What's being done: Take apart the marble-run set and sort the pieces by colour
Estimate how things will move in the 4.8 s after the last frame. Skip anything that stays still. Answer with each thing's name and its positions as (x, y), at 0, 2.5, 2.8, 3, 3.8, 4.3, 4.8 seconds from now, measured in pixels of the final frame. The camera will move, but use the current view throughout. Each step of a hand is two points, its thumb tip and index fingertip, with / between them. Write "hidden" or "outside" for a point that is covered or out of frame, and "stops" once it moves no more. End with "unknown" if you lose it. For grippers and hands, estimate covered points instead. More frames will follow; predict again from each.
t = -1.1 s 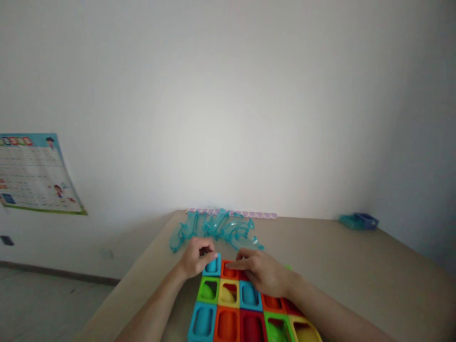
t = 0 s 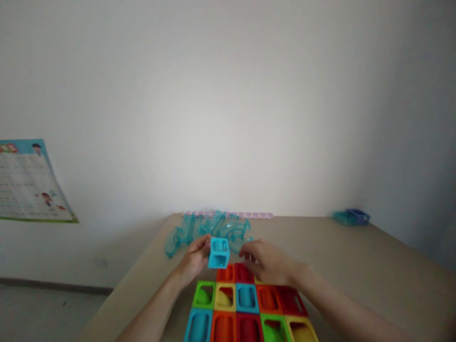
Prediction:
blue cube block: (219, 253) (220, 250) (220, 250) (221, 251) (216, 243) (220, 254) (218, 252)
blue cube block: (247, 298) hidden hidden (234, 286) (239, 273) (239, 264) (237, 258)
orange cube block: (270, 299) hidden hidden hidden (237, 304) (236, 293) (232, 287)
left hand: (211, 242)/(212, 249) (212, 240)/(217, 248) (212, 240)/(216, 249) (214, 240)/(215, 250) (211, 241)/(211, 239) (223, 269)/(217, 254) (226, 267)/(221, 235)

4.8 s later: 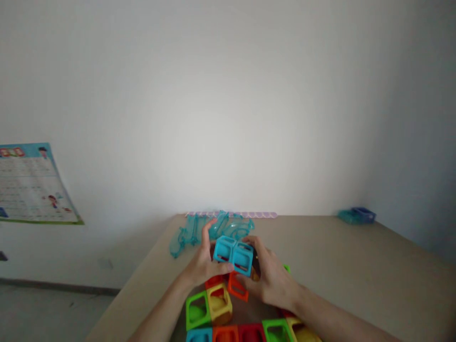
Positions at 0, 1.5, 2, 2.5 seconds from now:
blue cube block: (224, 252) (202, 238) (205, 238) (206, 234)
blue cube block: (243, 257) (215, 236) (222, 237) (225, 232)
left hand: (232, 267)/(226, 235) (203, 243)/(206, 227) (207, 244)/(209, 229) (217, 242)/(212, 223)

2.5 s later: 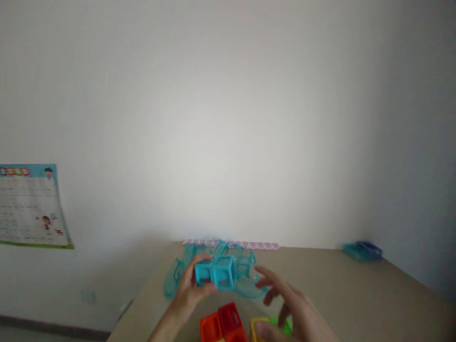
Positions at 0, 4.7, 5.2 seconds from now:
blue cube block: (204, 274) hidden (297, 298)
blue cube block: (224, 272) hidden (299, 281)
right hand: (259, 316)/(258, 259) (276, 305)/(262, 275) unknown

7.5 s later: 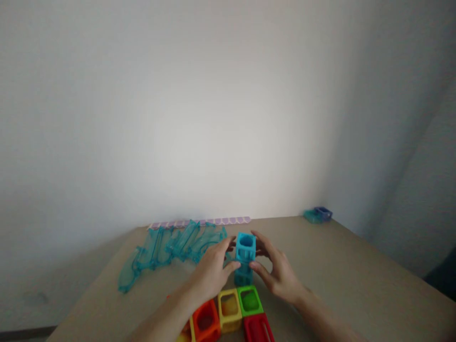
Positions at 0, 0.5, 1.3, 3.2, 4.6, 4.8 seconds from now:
blue cube block: (244, 277) (244, 277) (284, 250) (322, 262) stops
blue cube block: (244, 266) (244, 266) (276, 244) (307, 261) stops
blue cube block: (246, 248) (242, 249) (267, 236) (289, 261) stops
red cube block: hidden hidden hidden (200, 290) (239, 277) (242, 292)
red cube block: (258, 329) (258, 329) (258, 329) (258, 329) (258, 329) (257, 340)
left hand: (239, 264)/(241, 239) (239, 264)/(242, 242) (249, 295)/(243, 267) (197, 302)/(194, 284) (245, 282)/(242, 275) (251, 300)/(245, 290)
right hand: (252, 263)/(253, 233) (248, 265)/(249, 232) (275, 244)/(268, 226) (246, 284)/(239, 286) (247, 290)/(261, 302) (257, 333)/(277, 336)

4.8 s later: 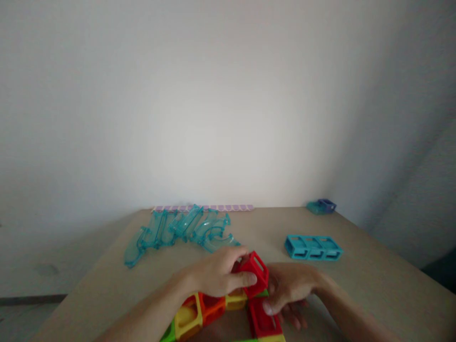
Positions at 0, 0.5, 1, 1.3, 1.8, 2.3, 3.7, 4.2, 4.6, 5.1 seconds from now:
red cube block: (252, 274) (251, 273) (250, 270) (249, 270) (253, 286) (259, 306) (232, 236) (233, 241) (236, 245) (239, 252)
red cube block: (265, 317) (268, 318) (283, 316) (276, 306) (276, 304) (281, 269) (256, 237) (255, 241) (259, 243) (264, 251)
left hand: (259, 282)/(252, 272) (258, 280)/(252, 272) (257, 277)/(253, 269) (257, 277)/(252, 269) outside (264, 323)/(257, 304) (245, 243)/(223, 226) (250, 256)/(236, 232) (251, 259)/(241, 231) (254, 265)/(251, 242)
right hand: (263, 310)/(280, 314) (278, 322)/(283, 333) (298, 322)/(290, 326) (291, 312)/(288, 317) (289, 308)/(287, 316) (286, 271)/(280, 280) (260, 250)/(263, 250) (258, 251)/(257, 236) (261, 254)/(261, 230) (251, 269)/(258, 234)

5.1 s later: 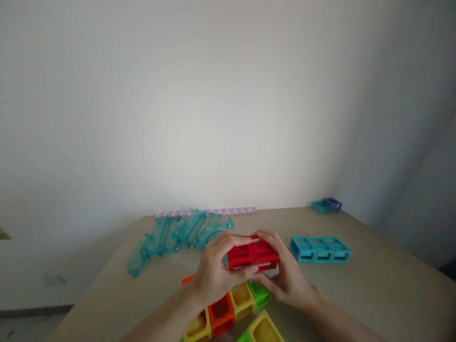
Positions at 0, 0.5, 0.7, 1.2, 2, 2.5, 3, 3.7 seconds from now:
red cube block: (240, 256) (240, 256) (236, 251) (233, 250) (231, 248) (222, 257) (200, 299) (188, 277)
red cube block: (265, 254) (265, 254) (260, 248) (253, 250) (252, 248) (245, 243) (232, 279) (209, 256)
left hand: (256, 268)/(252, 245) (256, 268)/(249, 250) (250, 256)/(244, 244) (246, 252)/(242, 240) (245, 246)/(240, 237) (231, 245)/(227, 241) (212, 277)/(207, 266) (192, 258)/(195, 258)
right hand: (254, 274)/(259, 236) (254, 278)/(260, 237) (251, 270)/(262, 228) outside outside outside outside/(215, 341) outside

